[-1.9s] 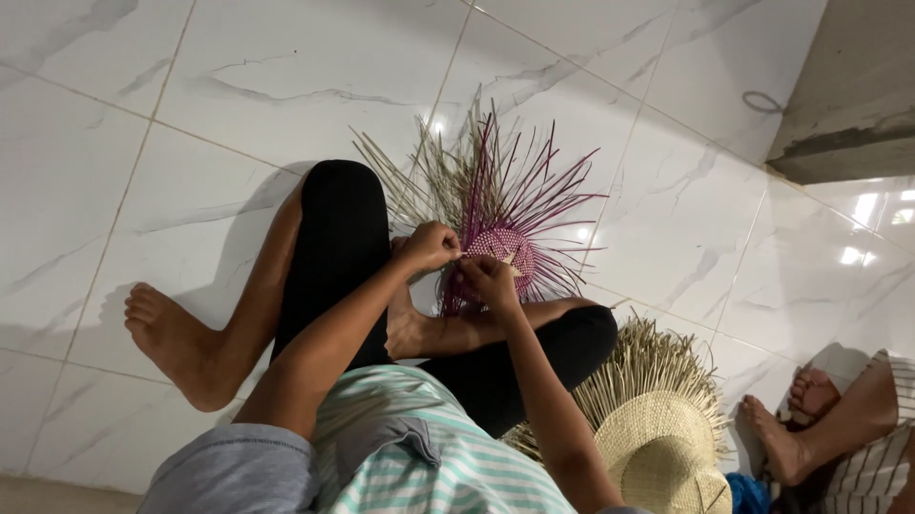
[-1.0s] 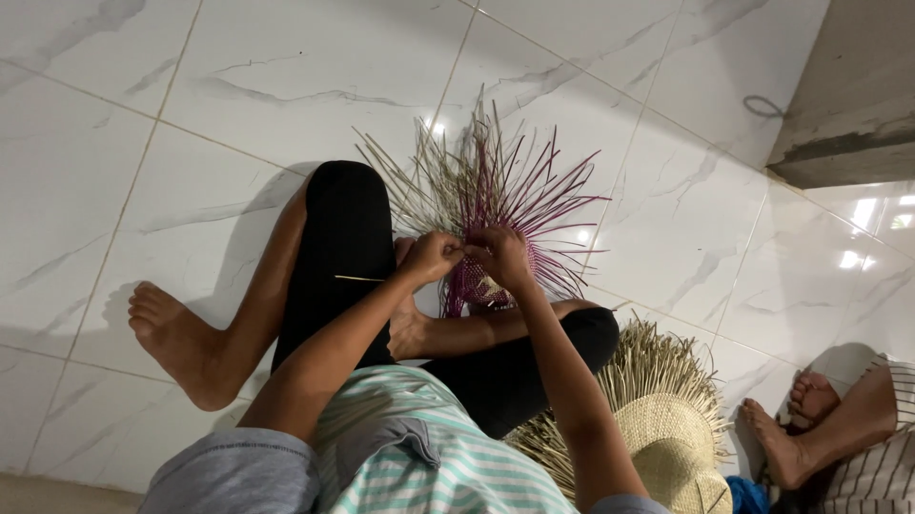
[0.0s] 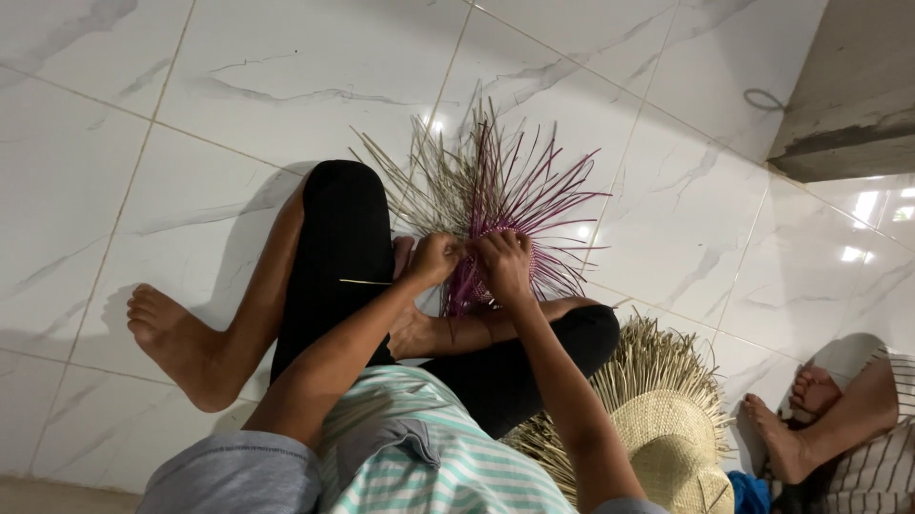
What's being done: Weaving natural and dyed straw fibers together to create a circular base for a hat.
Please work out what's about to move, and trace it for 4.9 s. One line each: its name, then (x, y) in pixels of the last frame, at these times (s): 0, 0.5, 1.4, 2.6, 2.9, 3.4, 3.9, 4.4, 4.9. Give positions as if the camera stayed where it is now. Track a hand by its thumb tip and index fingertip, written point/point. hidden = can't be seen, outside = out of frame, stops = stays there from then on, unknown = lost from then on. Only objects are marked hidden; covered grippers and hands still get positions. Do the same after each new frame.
right hand: (473, 250)/(474, 248) (470, 247)/(478, 237) (475, 254)/(473, 247) (451, 274)/(444, 265) (476, 272)/(468, 254) (474, 248)/(478, 244) (473, 253)/(479, 249) (480, 241)/(483, 240) (471, 242)/(478, 239)

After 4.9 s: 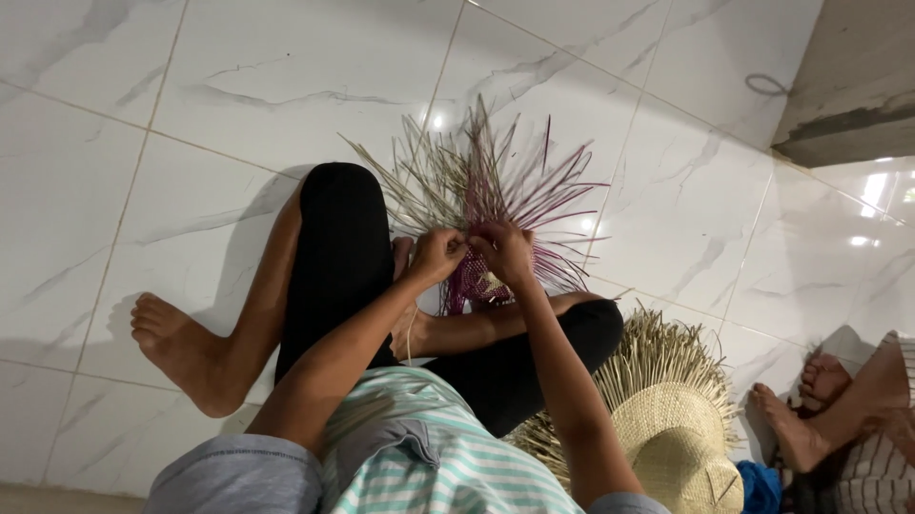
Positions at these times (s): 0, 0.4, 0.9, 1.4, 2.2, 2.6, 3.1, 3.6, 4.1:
right hand: (467, 239)/(474, 235) (468, 253)/(482, 251) (473, 247)/(468, 238) (473, 248)/(470, 240) (401, 274)/(408, 273) (483, 259)/(486, 258) (481, 252)/(478, 246) (465, 238)/(481, 236) (463, 242)/(480, 246)

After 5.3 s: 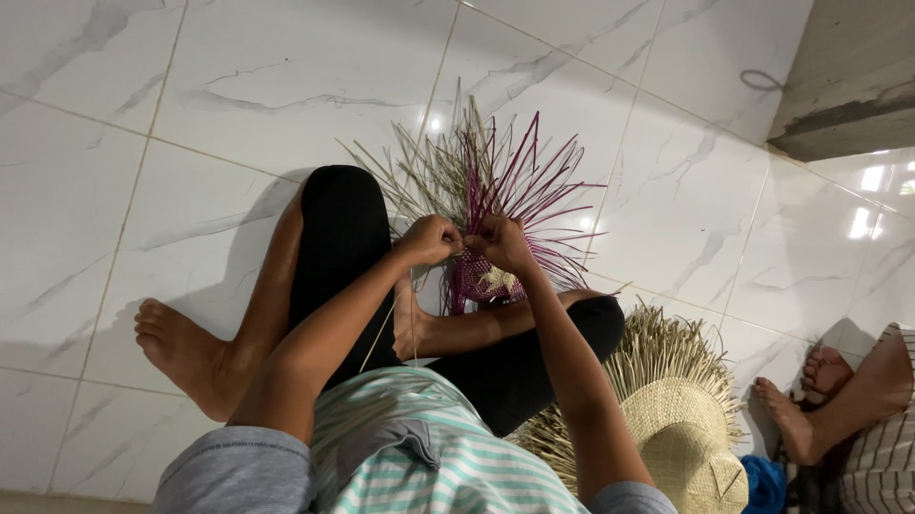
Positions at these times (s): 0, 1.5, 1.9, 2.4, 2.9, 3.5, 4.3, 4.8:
right hand: (466, 244)/(485, 245) (479, 237)/(479, 236) (471, 258)/(476, 251) (469, 240)/(479, 237) (473, 273)/(475, 267) (481, 243)/(482, 237) (443, 262)/(431, 257) (465, 246)/(469, 242)

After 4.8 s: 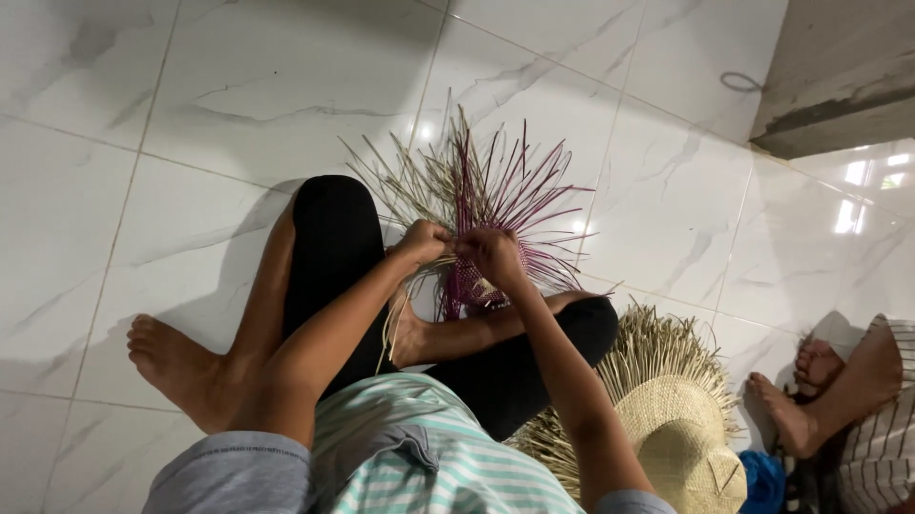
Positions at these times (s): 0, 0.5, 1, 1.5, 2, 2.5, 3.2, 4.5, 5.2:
right hand: (457, 250)/(461, 247) (465, 239)/(472, 235) (465, 258)/(470, 250) (468, 244)/(480, 241) (472, 235)/(484, 234) (472, 241)/(482, 242) (475, 247)/(475, 246) (411, 270)/(409, 266) (461, 244)/(476, 244)

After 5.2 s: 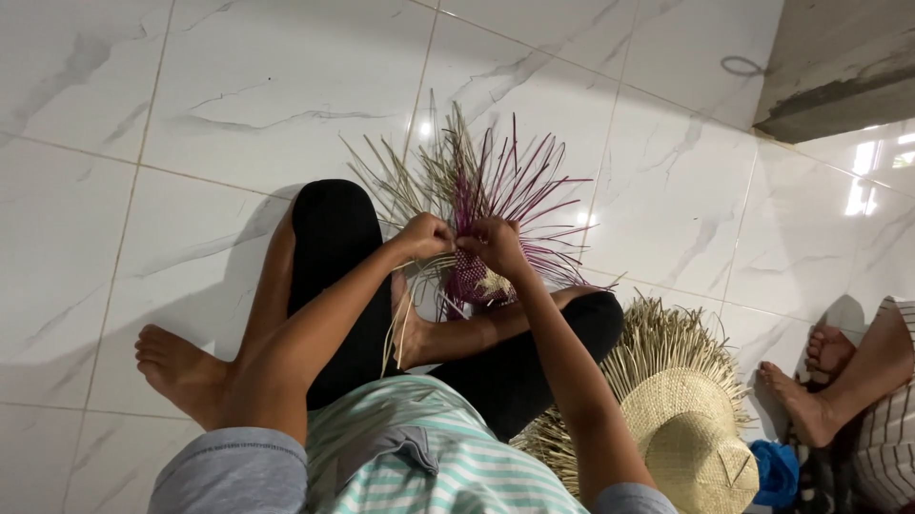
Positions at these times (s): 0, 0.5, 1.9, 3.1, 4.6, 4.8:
left hand: (454, 249)/(452, 246) (454, 245)/(453, 244) (458, 235)/(460, 235) (464, 244)/(460, 240) (470, 239)/(462, 240) (458, 228)/(448, 225)
right hand: (457, 244)/(471, 243) (461, 243)/(474, 245) (466, 258)/(469, 251) (470, 240)/(478, 234) (473, 239)/(475, 233) (429, 254)/(434, 247)

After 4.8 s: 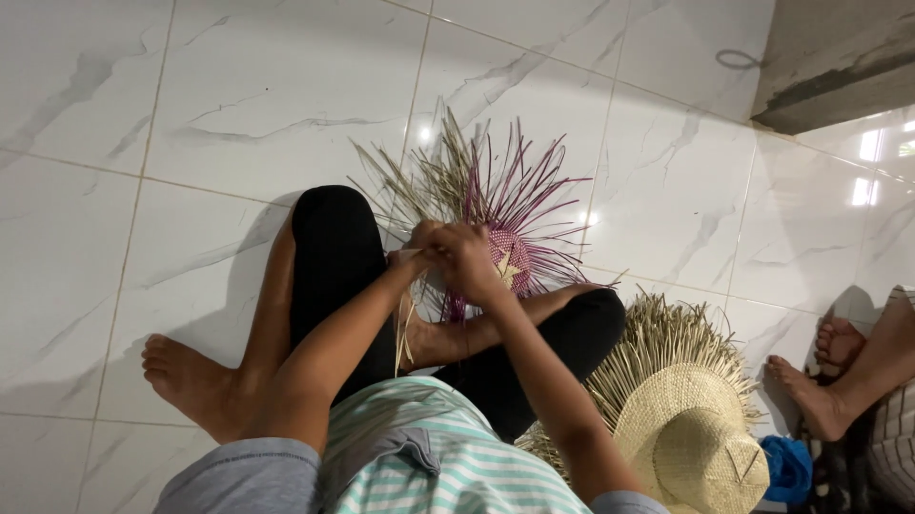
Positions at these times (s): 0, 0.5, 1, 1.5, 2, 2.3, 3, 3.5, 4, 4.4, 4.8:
left hand: (456, 231)/(447, 228) (465, 232)/(455, 227) (407, 279)/(401, 267) (388, 306)/(385, 290) (385, 314)/(385, 296) (384, 319)/(387, 299) (444, 261)/(451, 241) (456, 261)/(458, 255) (459, 247)/(457, 242) stops
right hand: (423, 258)/(427, 250) (393, 255)/(400, 258) (389, 257)/(394, 261) (381, 263)/(388, 264) (377, 263)/(382, 266) (377, 263)/(383, 268) (378, 264)/(386, 268) (378, 261)/(387, 265) (460, 264)/(458, 256) (462, 253)/(460, 248) (461, 251)/(460, 247)

